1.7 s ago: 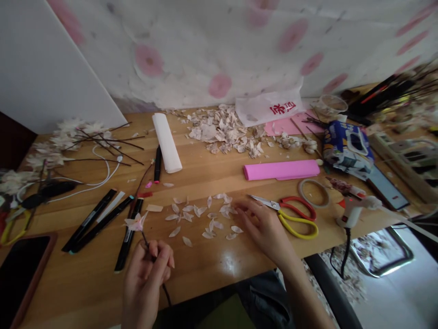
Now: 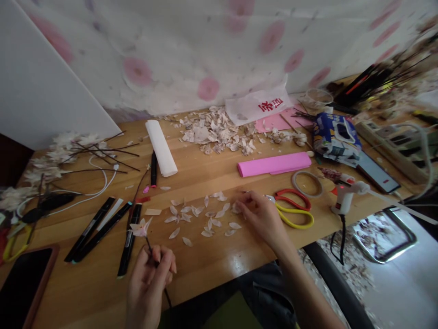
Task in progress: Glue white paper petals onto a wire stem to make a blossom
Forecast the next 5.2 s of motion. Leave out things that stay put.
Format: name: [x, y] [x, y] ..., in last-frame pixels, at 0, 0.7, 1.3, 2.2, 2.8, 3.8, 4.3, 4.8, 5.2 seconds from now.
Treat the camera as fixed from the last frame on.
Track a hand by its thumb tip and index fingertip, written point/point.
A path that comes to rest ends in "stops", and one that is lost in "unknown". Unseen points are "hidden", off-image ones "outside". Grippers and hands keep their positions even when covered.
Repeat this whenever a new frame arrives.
paper blossom on wire stem: [146, 238] [146, 238] [148, 240] [168, 235] [172, 236] [134, 243] [136, 240] [141, 253] [158, 256]
white paper petal: hidden [257, 198] [256, 200] [275, 201] hidden hidden [255, 220] [250, 226] [251, 229]
left hand: [169, 248]/[155, 264] [172, 247]/[158, 263] [172, 253]/[157, 267] [179, 249]/[181, 264] [180, 254]/[180, 261] [148, 252]/[148, 257] [146, 251]/[152, 257] [150, 266]/[157, 271] [167, 274]/[177, 272]
right hand: [238, 202]/[238, 205] [258, 196]/[260, 191] [259, 199]/[258, 199] [280, 200]/[275, 197] [274, 214]/[267, 212] [262, 212]/[256, 215] [257, 215]/[254, 213] [252, 222]/[251, 224] [254, 227]/[253, 228]

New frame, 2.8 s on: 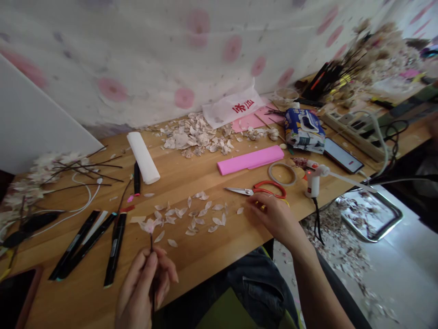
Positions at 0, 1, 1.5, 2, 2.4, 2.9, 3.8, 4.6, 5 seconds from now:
paper blossom on wire stem: [151, 237] [113, 247] [116, 244] [122, 256] [135, 254] [177, 314] [314, 292] [283, 263] [310, 306]
white paper petal: hidden hidden [233, 212] [228, 219] [225, 220] [243, 230] hidden [345, 282] [329, 274]
left hand: [157, 251]/[161, 259] [126, 253]/[130, 259] [125, 252]/[134, 259] [130, 266]/[140, 272] [142, 268]/[156, 268] unknown
right hand: [251, 205]/[246, 204] [240, 204]/[236, 209] [234, 208]/[233, 206] [229, 214]/[230, 217] [226, 217]/[228, 219] [254, 260]/[252, 259] unknown

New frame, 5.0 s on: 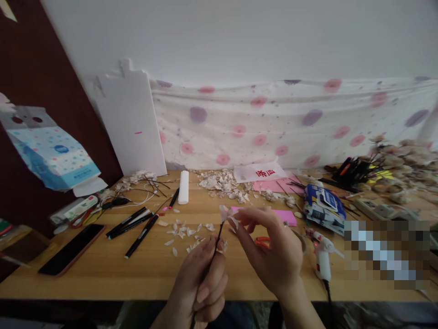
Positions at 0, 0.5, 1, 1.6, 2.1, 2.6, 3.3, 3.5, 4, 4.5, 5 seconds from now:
paper blossom on wire stem: [222, 225] [220, 227] [217, 223] [221, 229] [227, 231] [225, 231] [228, 232] [227, 232] [222, 233] [229, 236] [226, 238]
white paper petal: [233, 221] [232, 223] [235, 224] [238, 234] [238, 230] [237, 231] [238, 231] [238, 230] [234, 232] [247, 230] [245, 231]
left hand: [216, 241]/[227, 250] [212, 243]/[224, 250] [212, 242]/[218, 247] [214, 252]/[216, 253] [220, 250]/[226, 253] [218, 250]/[220, 255] [220, 253]/[222, 257] [220, 253]/[221, 256] [217, 255]/[218, 263] [217, 251]/[230, 261] [215, 257]/[226, 263]
right hand: [238, 220]/[236, 218] [237, 220]/[237, 211] [231, 222]/[244, 224] [233, 226]/[243, 227] [239, 223]/[240, 227] [239, 225]/[242, 232] [242, 222]/[240, 228] [243, 222]/[252, 218] [225, 260]/[223, 230] [233, 234]/[229, 249] [235, 238]/[227, 247]

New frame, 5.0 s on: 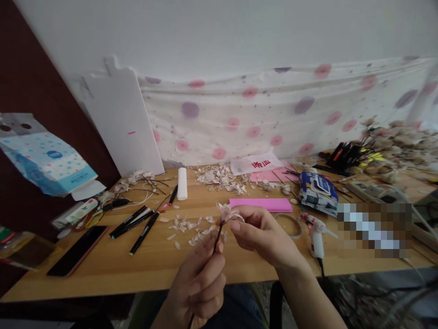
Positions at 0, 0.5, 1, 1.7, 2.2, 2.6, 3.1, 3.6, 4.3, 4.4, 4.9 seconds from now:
white paper petal: [237, 217] [238, 216] [231, 214] [232, 216] [231, 219] [231, 220] [230, 220] [229, 221] [230, 220] [231, 219] [231, 216]
right hand: [228, 223]/[222, 233] [227, 222]/[226, 232] [234, 213]/[237, 214] [237, 215]/[234, 218] [236, 217]/[231, 216] [239, 217]/[235, 221] [238, 216]/[234, 219] [236, 219]/[232, 220] [237, 218]/[238, 221] [236, 216]/[237, 220] [249, 243]/[227, 227]

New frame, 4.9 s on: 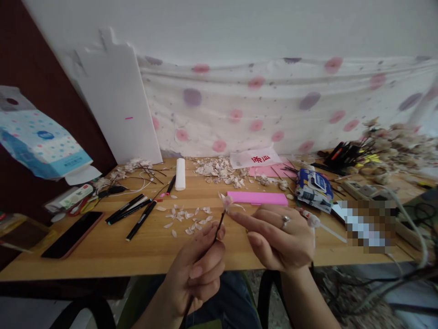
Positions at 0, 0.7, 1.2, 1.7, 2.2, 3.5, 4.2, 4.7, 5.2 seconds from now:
paper blossom on wire stem: [223, 213] [228, 217] [226, 219] [226, 219] [224, 216] [223, 216] [192, 208] [201, 229] [205, 229]
white paper petal: [235, 206] [238, 211] [237, 213] [234, 215] [232, 213] [229, 205] [205, 201] [211, 236] [211, 239]
left hand: [217, 229]/[219, 239] [220, 232]/[226, 241] [217, 235]/[221, 245] [218, 236]/[224, 244] [217, 233]/[221, 241] [218, 237]/[216, 243] [187, 214]/[195, 224] [196, 226]/[199, 231] [201, 230]/[208, 236]
right hand: [252, 232]/[230, 217] [243, 225]/[228, 217] [243, 232]/[224, 219] [243, 228]/[225, 222] [255, 245]/[226, 225] [244, 234]/[253, 240] [236, 198]/[241, 206] [249, 200]/[242, 204] [262, 191]/[258, 216]

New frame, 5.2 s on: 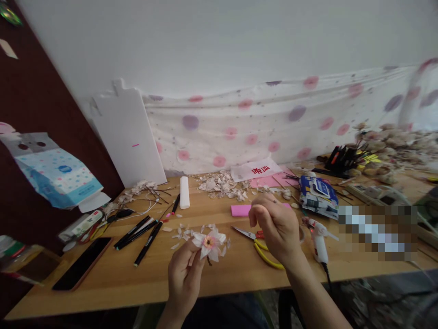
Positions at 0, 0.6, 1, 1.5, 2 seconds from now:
paper blossom on wire stem: [208, 245] [216, 260] [225, 268] [226, 267] [225, 259]
white paper petal: [214, 255] [224, 273] [232, 283] [233, 282] [235, 270]
left hand: [205, 246]/[212, 252] [208, 253]/[216, 255] [215, 260]/[227, 259] [213, 259]/[223, 260] [211, 254]/[223, 252]
right hand: [254, 204]/[256, 228] [254, 226]/[233, 230] [239, 258]/[245, 273] [242, 257]/[250, 273] [247, 246]/[246, 256]

